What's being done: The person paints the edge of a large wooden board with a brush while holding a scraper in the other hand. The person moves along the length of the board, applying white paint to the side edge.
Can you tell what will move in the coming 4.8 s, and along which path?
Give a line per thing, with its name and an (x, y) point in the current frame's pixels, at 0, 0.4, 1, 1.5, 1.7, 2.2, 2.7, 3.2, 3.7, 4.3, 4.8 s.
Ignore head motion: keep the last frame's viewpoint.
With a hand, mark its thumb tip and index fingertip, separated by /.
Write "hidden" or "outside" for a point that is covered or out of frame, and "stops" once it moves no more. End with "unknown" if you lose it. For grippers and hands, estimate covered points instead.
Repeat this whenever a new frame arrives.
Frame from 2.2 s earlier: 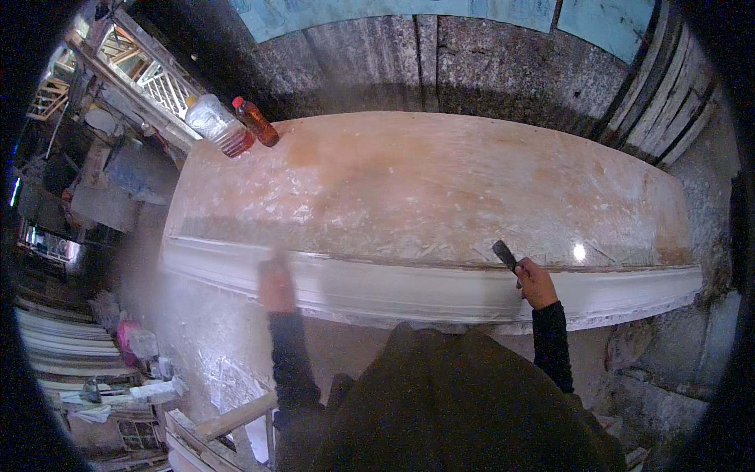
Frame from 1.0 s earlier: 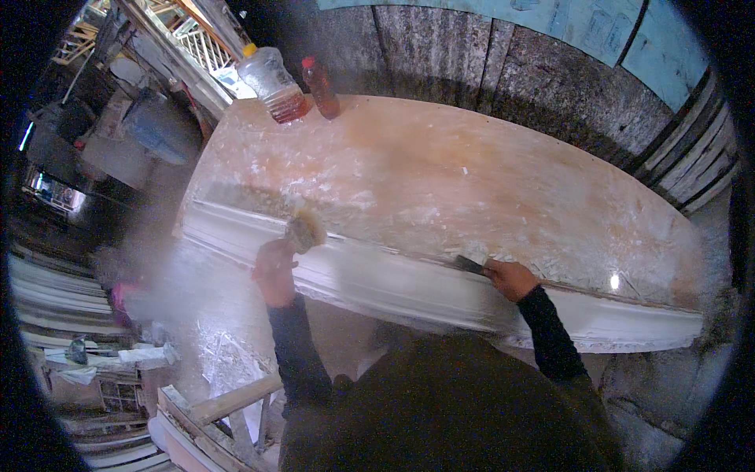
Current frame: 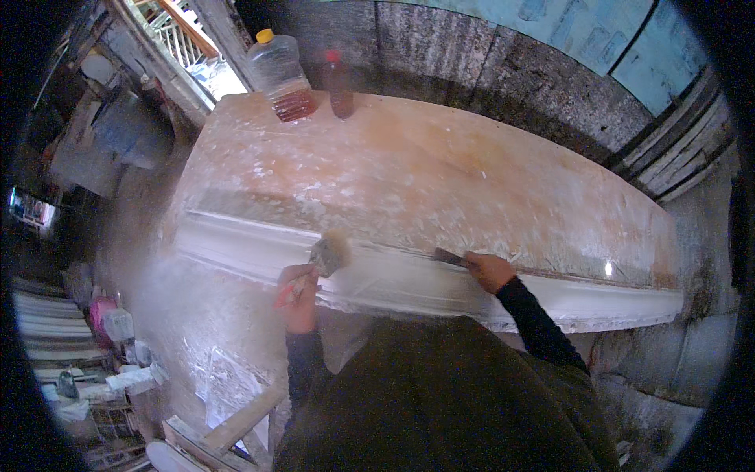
paintbrush with red handle: (323, 258) (322, 276) (331, 279) (350, 277) (370, 264) (355, 271) (343, 273) (334, 279) stops
dark metal scraper: (454, 260) (427, 255) (440, 256) (471, 255) (456, 257) (449, 258) (472, 251) (421, 252) (444, 255) (414, 244) (377, 239)
left hand: (315, 272)/(310, 268) (315, 290)/(310, 287) (325, 294)/(320, 291) (338, 290)/(334, 286) (358, 280)/(355, 275) (347, 285)/(342, 283) (338, 288)/(333, 284) (329, 296)/(324, 293) (333, 300)/(328, 296) stops
right hand: (468, 266)/(467, 262) (438, 259)/(441, 256) (452, 261)/(453, 258) (485, 260)/(488, 256) (468, 264)/(470, 260) (462, 263)/(464, 258) (485, 259)/(481, 250) (440, 254)/(429, 247) (466, 256)/(455, 249) (429, 249)/(416, 245) (394, 242)/(381, 237)

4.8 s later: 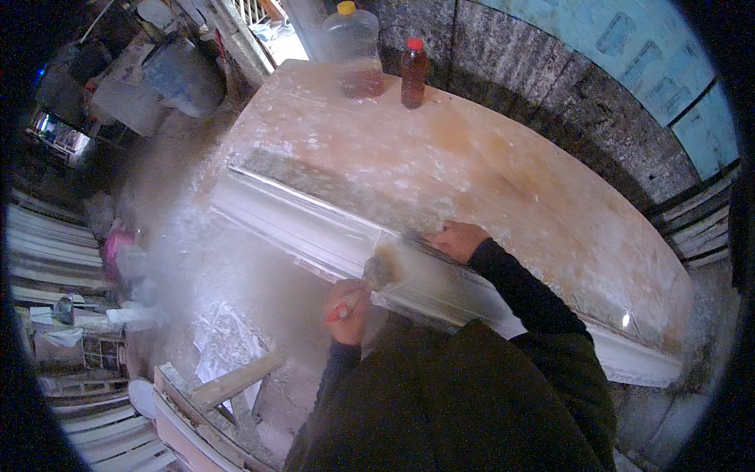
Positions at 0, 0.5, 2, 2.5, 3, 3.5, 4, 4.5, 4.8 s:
paintbrush with red handle: (375, 275) (374, 276) (376, 276) (340, 251) (329, 265) (319, 269) (326, 267) (365, 274) (442, 263)
dark metal scraper: (421, 240) (395, 226) (356, 212) (461, 261) (429, 247) (405, 236) (379, 226) (370, 194) (495, 238)
left hand: (363, 294)/(360, 288) (363, 293)/(360, 286) (362, 290)/(362, 284) (329, 271)/(327, 266) (316, 288)/(312, 285) (308, 294)/(306, 291) (317, 289)/(313, 286) (356, 293)/(351, 285) (433, 264)/(434, 256)
right hand: (437, 246)/(425, 238) (410, 231)/(405, 227) (365, 213)/(368, 206) (475, 269)/(477, 267) (438, 254)/(442, 252) (416, 242)/(420, 239) (392, 235)/(395, 231) (381, 207)/(385, 201) (500, 250)/(499, 251)

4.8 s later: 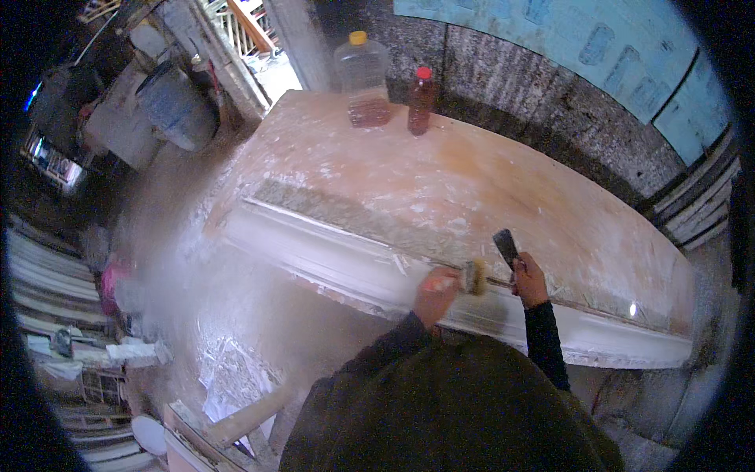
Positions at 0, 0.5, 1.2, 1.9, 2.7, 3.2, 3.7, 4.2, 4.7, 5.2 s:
paintbrush with red handle: (464, 278) (406, 243) (388, 231) (356, 226) (374, 296) (541, 328) (465, 287) (291, 230) (247, 245) (257, 255)
dark metal scraper: (508, 250) (540, 282) (546, 287) (580, 304) (591, 313) (614, 330) (589, 303) (528, 288) (422, 255) (412, 253)
left hand: (455, 280)/(455, 273) (402, 253)/(403, 244) (380, 240)/(378, 228) (364, 242)/(362, 237) (379, 298)/(378, 292) (536, 326)/(535, 322) (443, 296)/(446, 287) (290, 235)/(287, 230) (235, 253)/(233, 249) (249, 264)/(246, 261)
right hand: (515, 260)/(513, 262) (544, 294)/(542, 298) (549, 301)/(547, 304) (582, 319)/(580, 319) (594, 326)/(593, 325) (612, 344)/(610, 344) (589, 317)/(587, 316) (530, 305)/(531, 299) (432, 260)/(438, 259) (421, 258)/(426, 258)

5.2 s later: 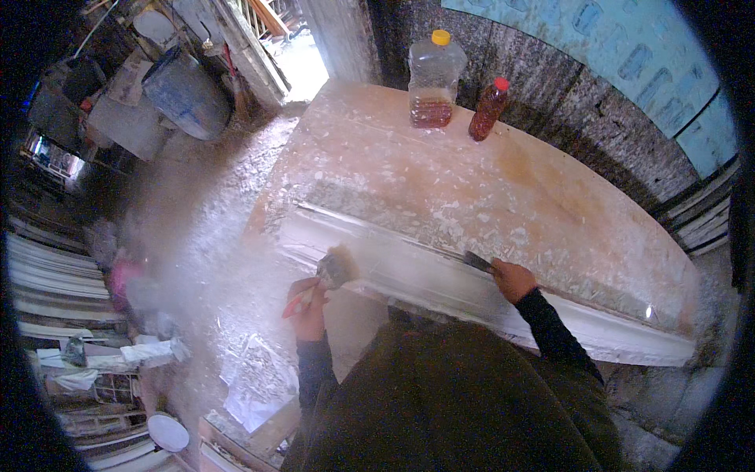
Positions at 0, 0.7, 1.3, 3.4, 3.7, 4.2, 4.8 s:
paintbrush with red handle: (329, 274) (339, 274) (361, 279) (360, 284) (356, 279) (403, 271) (321, 216)
dark metal scraper: (481, 264) (449, 253) (366, 221) (334, 209) (314, 192) (497, 256) (534, 275)
left hand: (321, 285)/(315, 281) (331, 288)/(329, 285) (351, 293)/(349, 287) (359, 302)/(356, 293) (354, 299)/(353, 290) (406, 284)/(407, 281) (322, 226)/(322, 222)
right hand: (491, 269)/(494, 268) (456, 259)/(460, 254) (378, 230)/(381, 225) (338, 215)/(344, 209) (323, 198)/(329, 192) (501, 272)/(498, 256) (536, 293)/(537, 275)

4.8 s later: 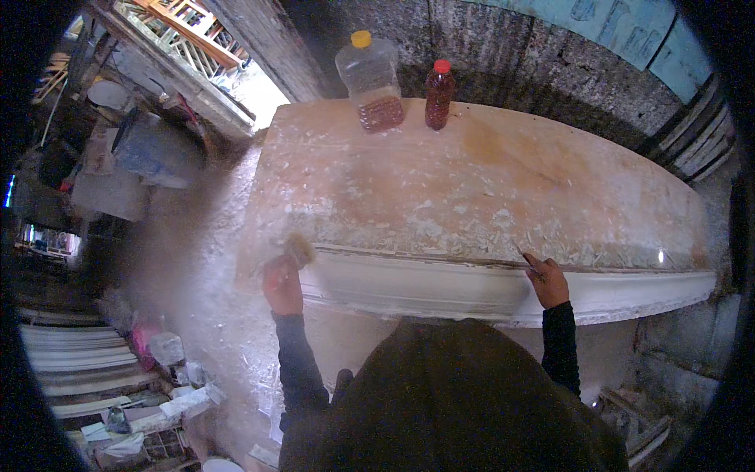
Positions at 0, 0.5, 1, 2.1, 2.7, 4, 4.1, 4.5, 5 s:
paintbrush with red handle: (294, 255) (424, 258) (320, 277) (306, 284) (289, 289) (285, 296) stops
dark metal scraper: (524, 256) (525, 267) (499, 267) (405, 265) (350, 258) (338, 256) (331, 253) (329, 255) (304, 252)
left hand: (298, 264)/(296, 260) (415, 270)/(415, 263) (312, 292)/(307, 288) (301, 298)/(297, 295) (284, 302)/(281, 300) (279, 309)/(276, 306) stops
right hand: (530, 273)/(527, 255) (529, 284)/(527, 266) (517, 277)/(509, 267) (437, 271)/(420, 262) (373, 264)/(360, 257) (348, 258)/(339, 252) (342, 257)/(335, 250) (338, 259)/(332, 252) (317, 257)/(311, 249)

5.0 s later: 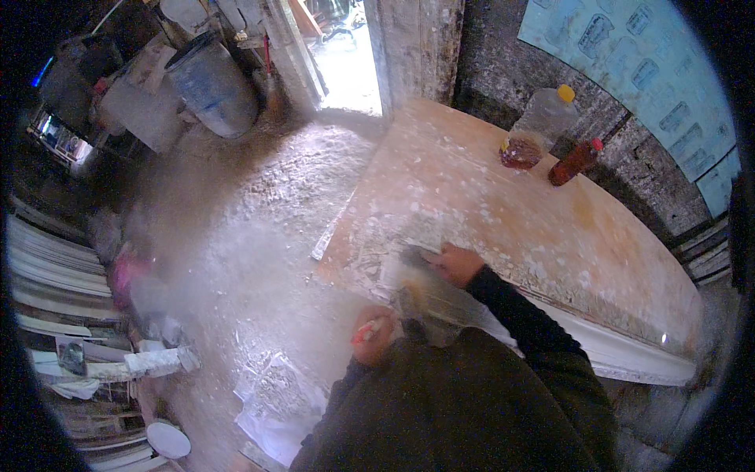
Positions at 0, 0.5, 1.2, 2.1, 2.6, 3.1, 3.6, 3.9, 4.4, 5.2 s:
paintbrush with red handle: (403, 307) (400, 303) (540, 295) (536, 293) (351, 282) (396, 305) (400, 303) stops
dark metal scraper: (419, 257) (414, 256) (571, 275) (568, 307) (540, 296) (555, 302) (522, 289) (515, 285) (513, 280) (520, 287)
left hand: (389, 320)/(388, 316) (385, 318)/(382, 314) (529, 298)/(530, 291) (527, 298)/(528, 293) (348, 296)/(342, 294) (389, 318)/(380, 314) (395, 317)/(388, 313) stops
right hand: (434, 267)/(427, 257) (429, 266)/(417, 254) (571, 289)/(570, 283) (576, 321)/(573, 309) (551, 306)/(545, 297) (566, 309)/(559, 301) (541, 296)/(532, 290) (532, 294)/(523, 287) (533, 287)/(522, 282) (538, 297)/(524, 290)

